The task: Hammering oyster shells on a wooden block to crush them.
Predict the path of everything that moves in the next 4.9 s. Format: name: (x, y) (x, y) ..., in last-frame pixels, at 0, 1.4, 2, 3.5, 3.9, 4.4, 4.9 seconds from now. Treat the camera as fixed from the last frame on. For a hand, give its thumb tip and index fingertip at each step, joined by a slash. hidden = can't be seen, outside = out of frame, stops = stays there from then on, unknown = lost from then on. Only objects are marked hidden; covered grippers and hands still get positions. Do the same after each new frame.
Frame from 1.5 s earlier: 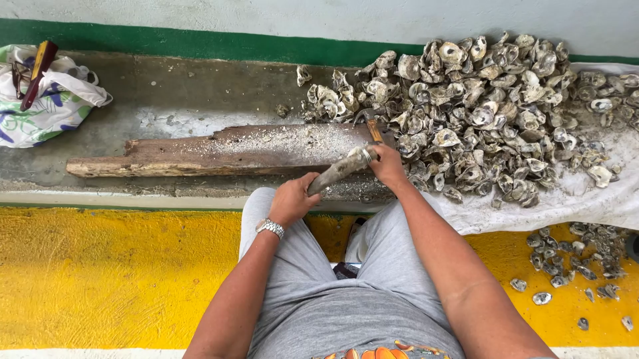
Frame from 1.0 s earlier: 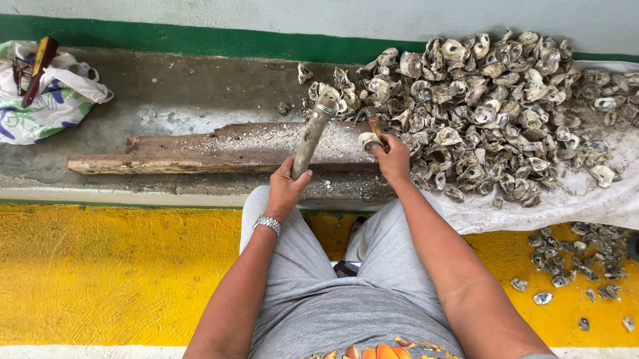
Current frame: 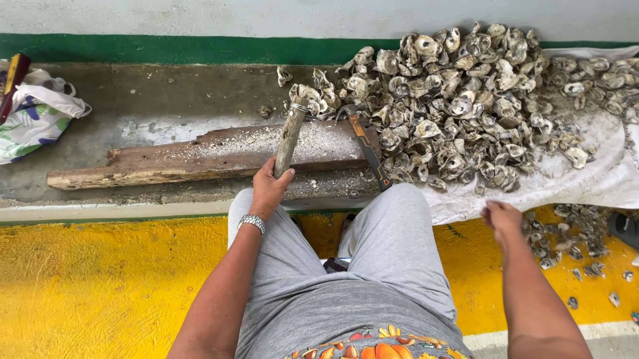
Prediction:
wooden stick punch with wire-bound tip: (289, 138) (306, 147) (306, 146) (297, 139) stops
claw hammer with orange and black handle: (364, 143) (357, 132) (356, 129) (362, 126) stops
white oval oyster shell: hidden (329, 144) (329, 144) (336, 147) (440, 164) (562, 212) hidden
right hand: (489, 204)/(486, 202) (362, 158)/(380, 144) (362, 163)/(363, 153) (339, 157)/(341, 147) (449, 173)/(448, 164) (533, 219)/(540, 213) (407, 142)/(412, 130)

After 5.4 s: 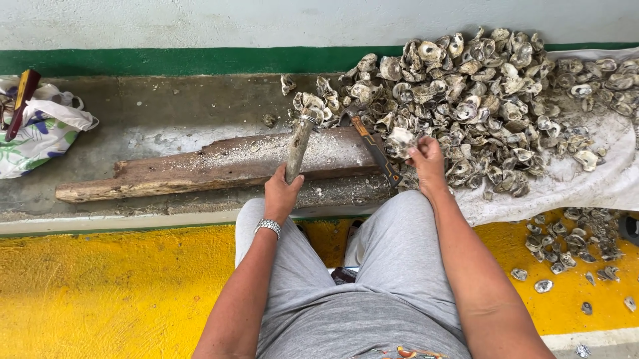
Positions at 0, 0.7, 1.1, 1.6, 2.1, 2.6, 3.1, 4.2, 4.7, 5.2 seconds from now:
wooden stick punch with wire-bound tip: (299, 148) (303, 149) (299, 148) (308, 151) (310, 156) (312, 156) (319, 158) (291, 143) stops
claw hammer with orange and black handle: (369, 144) (369, 144) (360, 142) (364, 133) (325, 158) (370, 134) (369, 142) stops
gray oyster shell with white rim: (401, 141) (335, 141) (336, 144) (336, 144) (336, 144) (336, 144) (348, 145) hidden hidden hidden
mottled gray oyster shell: hidden hidden hidden hidden hidden hidden hidden hidden (461, 160) (440, 123)
left hand: (301, 177)/(285, 162) (303, 179)/(291, 165) (302, 176)/(288, 166) (307, 180)/(293, 168) (307, 183)/(299, 178) (308, 184)/(295, 168) (312, 187)/(301, 171) (298, 173)/(295, 167) stops
right hand: (410, 150)/(416, 140) (350, 146)/(350, 136) (371, 162)/(383, 147) (372, 152)/(378, 152) (360, 168)/(351, 137) (380, 159)/(382, 135) (360, 154)/(360, 145) (521, 233)/(518, 235) (454, 169)/(464, 161) (457, 137)/(458, 132)

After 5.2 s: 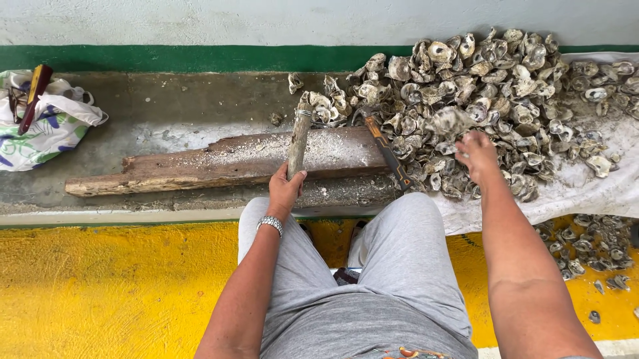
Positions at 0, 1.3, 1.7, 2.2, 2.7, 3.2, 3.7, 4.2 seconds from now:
wooden stick punch with wire-bound tip: (299, 140) (298, 138) (300, 139) (300, 140) (301, 138) (303, 139) (320, 150) (322, 155)
gray-brown oyster shell: hidden hidden (465, 156) (448, 141) hidden hidden hidden hidden
round gray oyster shell: hidden hidden hidden hidden hidden (437, 130) (348, 140) (350, 148)
left hand: (304, 172)/(299, 161) (303, 170)/(299, 160) (304, 171)/(296, 158) (304, 170)/(300, 161) (305, 168)/(302, 161) (307, 168)/(302, 158) (316, 178)/(304, 162) (314, 183)/(303, 166)
right hand: (466, 136)/(468, 131) (483, 150)/(486, 146) (457, 168)/(474, 157) (446, 150)/(455, 139) (445, 153)/(446, 146) (434, 140)/(438, 134) (350, 148)/(349, 140) (359, 148)/(362, 136)

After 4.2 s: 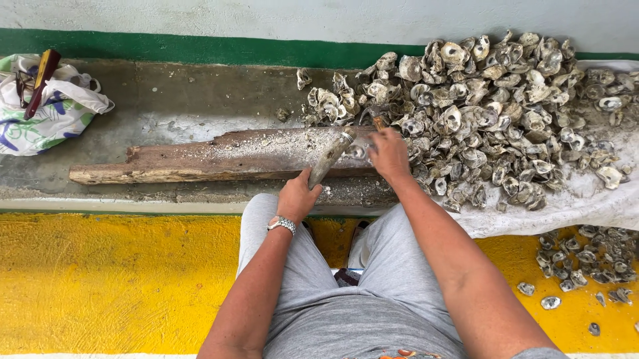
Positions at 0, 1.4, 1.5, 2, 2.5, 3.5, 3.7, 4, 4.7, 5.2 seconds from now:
wooden stick punch with wire-bound tip: (329, 159) (321, 156) (323, 158) (338, 166) (322, 156) (320, 153) (319, 154) (316, 153) (320, 155) (321, 160)
claw hammer with orange and black handle: (380, 124) (386, 138) (387, 138) (390, 149) (390, 149) (390, 149) (390, 149) (390, 149) (379, 142) (381, 140)
round gray oyster shell: (357, 152) (351, 149) (351, 149) (366, 152) (411, 148) hidden hidden hidden hidden hidden
pale oyster shell: hidden hidden hidden hidden hidden hidden (493, 191) (452, 157) (339, 149) (339, 149)
right hand: (367, 152)/(370, 140) (389, 160)/(396, 139) (389, 161)/(399, 141) (365, 154)/(372, 158) (411, 151)/(411, 145) (467, 204)/(474, 201) (476, 199)/(480, 194) (459, 166)/(458, 161) (376, 162)/(377, 150) (384, 164)/(396, 155)

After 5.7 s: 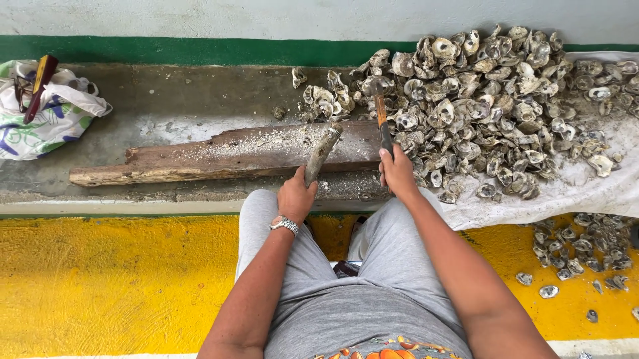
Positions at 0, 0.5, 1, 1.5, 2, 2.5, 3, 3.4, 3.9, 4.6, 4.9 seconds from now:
wooden stick punch with wire-bound tip: (321, 155) (319, 154) (319, 153) (330, 161) (335, 163) (320, 151) stops
claw hammer with orange and black handle: (383, 124) (365, 139) (366, 134) (367, 133) (375, 139) stops
pale oyster shell: (334, 145) (334, 145) (334, 145) (351, 150) (360, 155) (464, 197) (570, 244) hidden hidden hidden hidden
round white oyster shell: hidden hidden hidden hidden hidden hidden hidden hidden (468, 149) (459, 142) (458, 141)
left hand: (314, 183)/(302, 166) (313, 182)/(300, 164) (313, 183)/(302, 168) (318, 189)/(312, 170) (325, 188)/(318, 166) (317, 180)/(305, 162) stops
right hand: (381, 151)/(381, 151) (376, 183)/(374, 174) (372, 167)/(374, 169) (371, 159)/(382, 133) (366, 152)/(371, 153) (474, 202)/(465, 204) (523, 241)/(519, 241) (459, 186)/(455, 181) (461, 155)/(486, 150) (455, 152)/(470, 150) (457, 153)/(459, 149)

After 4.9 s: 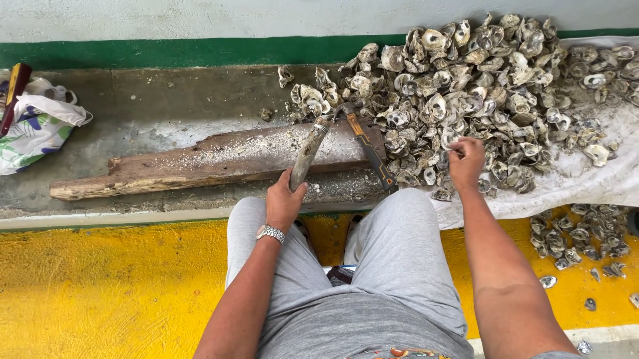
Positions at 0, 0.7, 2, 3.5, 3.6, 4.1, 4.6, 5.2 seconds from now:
claw hammer with orange and black handle: (363, 142) (363, 142) (368, 131) (341, 153) (343, 132) (364, 111) (365, 122) (354, 122)
round white oyster shell: (451, 139) (326, 153) (326, 153) (326, 153) (326, 153) (326, 153) (326, 153) (338, 147)
right hand: (451, 149)/(452, 146) (347, 148)/(336, 144) (372, 167)/(373, 160) (358, 184)/(366, 183) (359, 174)/(368, 168) (371, 158)/(376, 152) (372, 156)/(383, 142) (343, 145)/(347, 148)

